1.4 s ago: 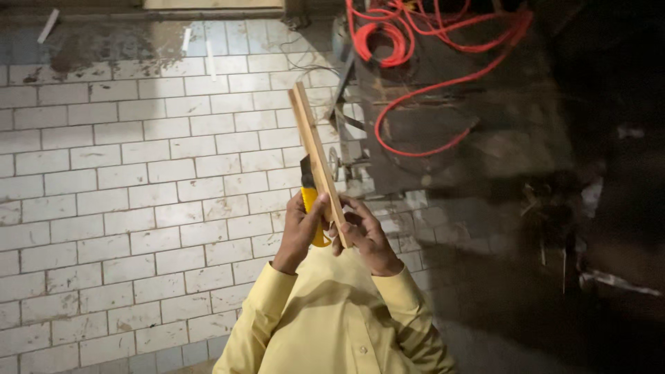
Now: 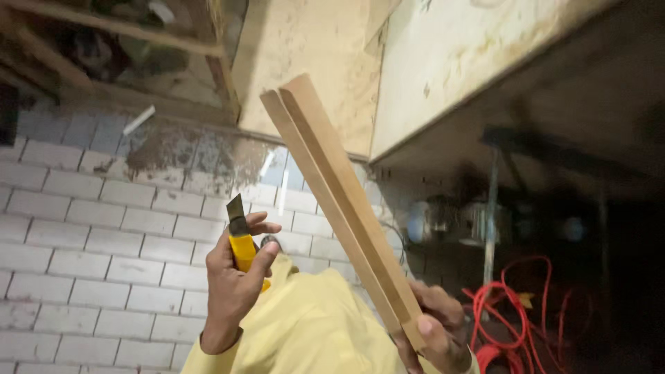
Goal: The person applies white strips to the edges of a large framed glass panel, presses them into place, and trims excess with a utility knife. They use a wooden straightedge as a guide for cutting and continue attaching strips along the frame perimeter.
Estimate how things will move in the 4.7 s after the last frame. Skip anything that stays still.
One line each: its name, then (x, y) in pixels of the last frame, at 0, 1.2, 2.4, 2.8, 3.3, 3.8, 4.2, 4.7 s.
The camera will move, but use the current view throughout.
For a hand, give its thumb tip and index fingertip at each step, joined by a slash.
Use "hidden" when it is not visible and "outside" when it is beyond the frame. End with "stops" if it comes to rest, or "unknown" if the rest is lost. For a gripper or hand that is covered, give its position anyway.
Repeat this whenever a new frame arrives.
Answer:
wooden straightedge: (348, 213) outside (222, 105) (248, 60) outside outside outside outside
yellow utility knife: (243, 247) (278, 33) (278, 95) (301, 68) outside outside outside outside
left hand: (272, 238)/(260, 209) (297, 23)/(298, 33) (256, 93)/(257, 95) (270, 75)/(268, 74) outside outside outside outside
right hand: (422, 321)/(388, 287) (304, 26)/outside outside outside outside outside outside outside

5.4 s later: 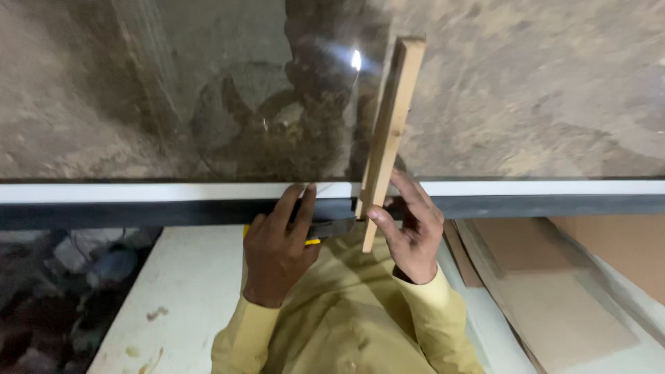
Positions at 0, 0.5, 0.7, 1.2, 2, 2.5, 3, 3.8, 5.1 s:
wooden straightedge: (391, 135) (371, 113) (355, 116) (356, 109) (356, 123) (349, 126) (343, 127) (326, 105) (320, 104)
yellow utility knife: (310, 236) (304, 247) (302, 246) (305, 244) (304, 240) (303, 235) (302, 227) (248, 195) (269, 101)
left hand: (306, 233)/(311, 188) (322, 225)/(299, 190) (320, 223)/(295, 187) (319, 219)/(301, 186) (320, 221)/(295, 183) (315, 229)/(287, 183) (318, 224)/(287, 173) (264, 209)/(276, 173) (291, 164)/(313, 159)
right hand: (370, 208)/(393, 169) (347, 193)/(371, 148) (335, 189)/(356, 146) (345, 186)/(366, 153) (334, 221)/(347, 147) (338, 219)/(341, 149) (333, 231)/(336, 144) (333, 231)/(324, 141) (321, 163)/(324, 128)

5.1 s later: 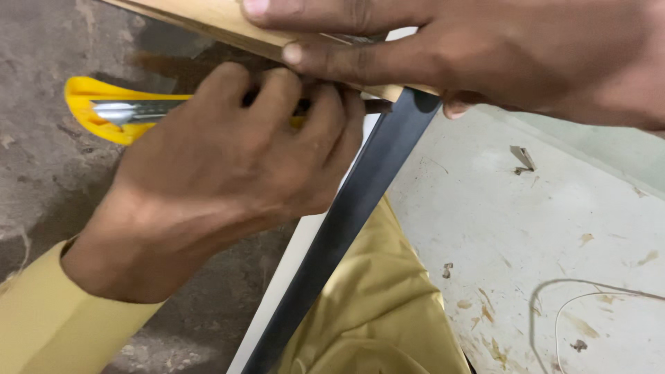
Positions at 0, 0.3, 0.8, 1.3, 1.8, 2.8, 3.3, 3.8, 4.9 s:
wooden straightedge: (234, 23) (253, 29) (248, 23) (226, 22) (234, 22) (205, 18) (206, 21) (207, 24) (201, 18)
yellow utility knife: (192, 111) (199, 116) (199, 122) (166, 124) (129, 130) (196, 120) (206, 144) (171, 136) (194, 126)
left hand: (311, 119)/(316, 80) (309, 108)/(292, 99) (310, 105)/(268, 106) (273, 102)/(244, 95) (278, 121)/(271, 79) (307, 116)/(284, 81) (352, 110)/(292, 66) (292, 123)/(246, 98) (313, 109)/(292, 76)
right hand: (328, 70)/(290, 31) (316, 71)/(347, 70) (405, 94)/(311, 60) (418, 97)/(304, 65) (389, 82)/(293, 46) (410, 85)/(300, 76) (424, 69)/(304, 69) (426, 72)/(311, 70) (395, 91)/(305, 86)

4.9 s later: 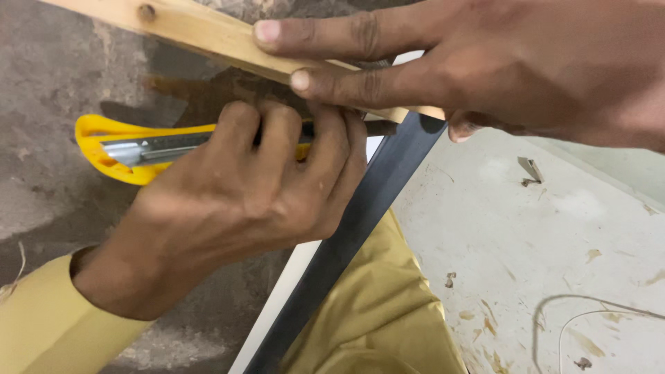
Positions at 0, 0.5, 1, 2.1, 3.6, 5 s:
yellow utility knife: (203, 143) (216, 171) (186, 165) (207, 144) (172, 161) (206, 155)
left hand: (319, 129)/(300, 96) (341, 137)/(312, 87) (314, 128)/(264, 105) (332, 148)/(294, 105) (302, 139)/(261, 102) (326, 141)/(315, 97)
right hand: (402, 110)/(313, 104) (421, 112)/(315, 92) (431, 120)/(301, 93) (441, 119)/(296, 93) (440, 101)/(300, 87) (425, 98)/(309, 95)

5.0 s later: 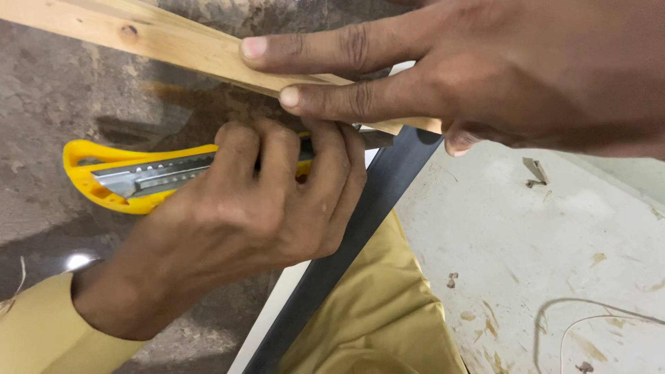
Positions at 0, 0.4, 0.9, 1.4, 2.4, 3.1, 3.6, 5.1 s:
yellow utility knife: (197, 168) (209, 186) (134, 177) (185, 158) (216, 192) (164, 175) (131, 176) (156, 186)
left hand: (320, 153)/(308, 109) (343, 144)/(319, 95) (275, 138)/(258, 100) (303, 141)/(287, 113) (350, 154)/(304, 109) (314, 149)/(277, 103) (281, 148)/(263, 105) (291, 159)/(260, 102)
right hand: (422, 107)/(303, 105) (443, 126)/(287, 99) (438, 119)/(301, 108) (443, 121)/(304, 110) (455, 122)/(278, 100) (436, 113)/(300, 98) (433, 119)/(301, 111) (436, 113)/(292, 105)

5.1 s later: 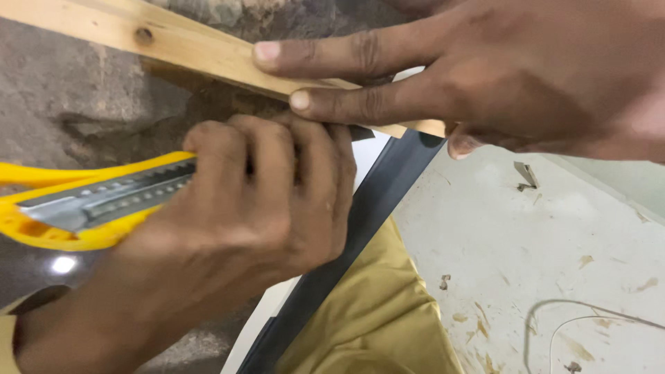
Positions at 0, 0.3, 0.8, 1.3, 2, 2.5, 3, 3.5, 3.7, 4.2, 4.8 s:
wooden straightedge: (212, 54) (216, 53) (207, 52) (290, 59) (329, 18) outside (338, 24) (314, 65) (308, 65) (288, 34) hidden
yellow utility knife: (161, 187) (138, 193) (186, 244) (433, 247) (490, 183) (491, 194) (494, 242) (498, 288) (478, 280) (433, 292) (328, 185)
left hand: (296, 161)/(266, 104) (275, 161)/(272, 118) (310, 215)/(319, 175) (435, 228)/(390, 192) (526, 195)/(425, 154) (505, 165)/(416, 150) (538, 171)/(432, 133) (452, 161)/(431, 163) (429, 175)/(412, 172) (425, 271)/(379, 245) (350, 168)/(296, 156)
right hand: (436, 118)/(296, 107) (432, 119)/(301, 102) (420, 129)/(294, 121) (488, 153)/(339, 92) (505, 133)/(356, 61) (494, 121)/(364, 47) (482, 127)/(355, 50) (475, 138)/(322, 81) (467, 133)/(310, 81) (396, 118)/(336, 30) unknown

